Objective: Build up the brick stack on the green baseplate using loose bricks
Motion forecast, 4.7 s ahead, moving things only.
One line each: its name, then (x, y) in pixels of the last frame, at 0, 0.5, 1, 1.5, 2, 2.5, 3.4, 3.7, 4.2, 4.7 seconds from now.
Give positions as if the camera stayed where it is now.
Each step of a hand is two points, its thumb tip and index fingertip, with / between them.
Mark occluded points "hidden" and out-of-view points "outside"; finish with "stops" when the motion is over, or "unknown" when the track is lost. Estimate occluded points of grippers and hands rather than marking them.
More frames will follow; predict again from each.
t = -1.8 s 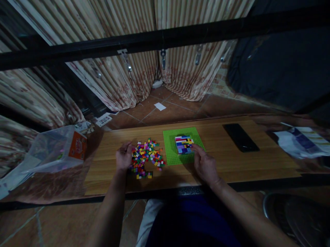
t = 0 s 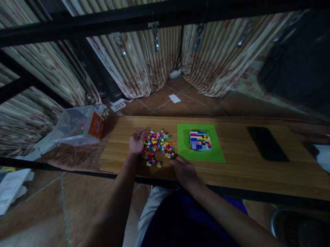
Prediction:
small pale pink brick: hidden hidden (173, 161) (202, 159) (209, 144) (209, 143) (210, 141) (210, 141) hidden hidden
right hand: (174, 163)/(170, 165) (174, 162)/(170, 161) (174, 162)/(172, 165) (202, 159)/(200, 158) (212, 146)/(207, 144) (212, 146)/(209, 142) (209, 144)/(211, 141) (209, 143)/(211, 141) (182, 145)/(177, 144) (174, 142)/(171, 144)

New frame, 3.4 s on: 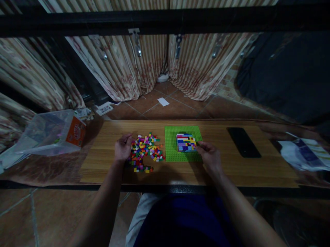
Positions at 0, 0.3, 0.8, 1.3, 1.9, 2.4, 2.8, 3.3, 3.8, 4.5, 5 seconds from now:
small orange brick: (161, 145) (161, 145) (161, 145) (160, 144) (199, 148) (195, 145) (196, 146) (196, 146) stops
right hand: (195, 146)/(197, 143) (194, 146)/(196, 143) (170, 149)/(165, 148) (162, 146)/(159, 148) (199, 149)/(199, 149) (196, 147)/(195, 147) (199, 146)/(197, 145) (198, 146)/(196, 145) (196, 145)/(194, 145) (166, 162)/(162, 163) (163, 162)/(161, 164)

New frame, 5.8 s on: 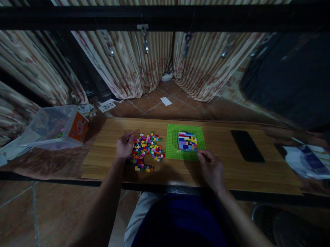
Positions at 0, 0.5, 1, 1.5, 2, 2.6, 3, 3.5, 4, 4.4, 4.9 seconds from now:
small pink brick: (199, 153) (195, 147) (197, 148) (196, 147) (196, 147) (196, 147) (196, 147) (196, 147) (196, 147) (196, 147) hidden
small dark green brick: hidden hidden hidden hidden hidden hidden hidden (160, 161) (162, 160) (188, 156) (197, 147)
right hand: (199, 154)/(196, 153) (197, 149)/(196, 147) (197, 148)/(198, 148) (195, 147)/(197, 147) (201, 147)/(201, 147) (164, 163)/(160, 162) (160, 163)/(158, 165) (163, 164)/(157, 164) (163, 161)/(159, 160) (190, 157)/(186, 155) (199, 149)/(198, 146)

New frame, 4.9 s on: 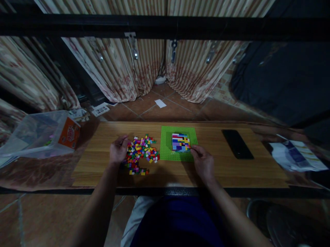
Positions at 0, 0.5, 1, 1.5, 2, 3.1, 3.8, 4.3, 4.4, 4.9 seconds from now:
right hand: (192, 149)/(191, 147) (193, 150)/(192, 144) (191, 148)/(193, 145) (192, 146)/(193, 144) (170, 145)/(171, 134) (148, 153)/(146, 152) (152, 153)/(150, 156) (141, 147)/(138, 148) (142, 144)/(139, 144) (141, 146)/(136, 148)

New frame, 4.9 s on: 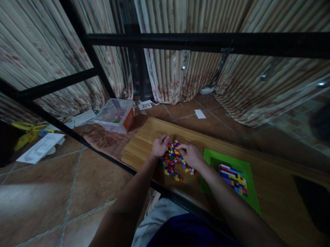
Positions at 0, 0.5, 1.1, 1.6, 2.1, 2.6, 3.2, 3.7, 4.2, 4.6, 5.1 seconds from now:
magenta brick: hidden (175, 144) (192, 148) (201, 151) (216, 164) (217, 177) (212, 183) (179, 176) (174, 172) (176, 172) (192, 184)
small red brick: hidden hidden (192, 151) (201, 154) (216, 168) (217, 182) (215, 186) (188, 169) (181, 166) (183, 167) hidden
left hand: (169, 137)/(171, 137) (169, 138)/(171, 137) (169, 137)/(171, 136) (169, 137)/(171, 137) (175, 135)/(175, 133) (218, 180)/(213, 183) (218, 189)/(216, 188) (183, 179)/(182, 178) (177, 175)/(176, 175) (177, 176)/(178, 173) (194, 183)/(193, 190)
right hand: (181, 149)/(175, 149) (178, 145)/(176, 145) (194, 148)/(194, 147) (202, 152)/(202, 150) (219, 163)/(213, 157) (222, 179)/(214, 172) (217, 185)/(212, 179) (191, 172)/(185, 169) (185, 168)/(178, 162) (188, 175)/(181, 170) (195, 185)/(188, 185)

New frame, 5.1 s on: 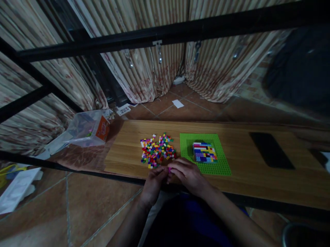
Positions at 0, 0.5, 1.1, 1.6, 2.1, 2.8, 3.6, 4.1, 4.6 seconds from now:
magenta brick: (169, 169) (208, 143) (195, 143) stops
left hand: (170, 168)/(172, 174) (187, 159)/(186, 156) (192, 152)/(195, 143) (194, 154)/(195, 143) (195, 156)/(196, 145) (198, 159)/(195, 145) (198, 161)/(195, 145) (171, 172)/(174, 161) (170, 170)/(174, 161)
right hand: (171, 169)/(167, 172) (209, 143)/(206, 146) (196, 142)/(197, 146) (197, 141)/(199, 145) (195, 142)/(195, 142) (195, 143)/(195, 143) (194, 143)/(195, 143) (205, 137)/(203, 138) (230, 136)/(227, 136)

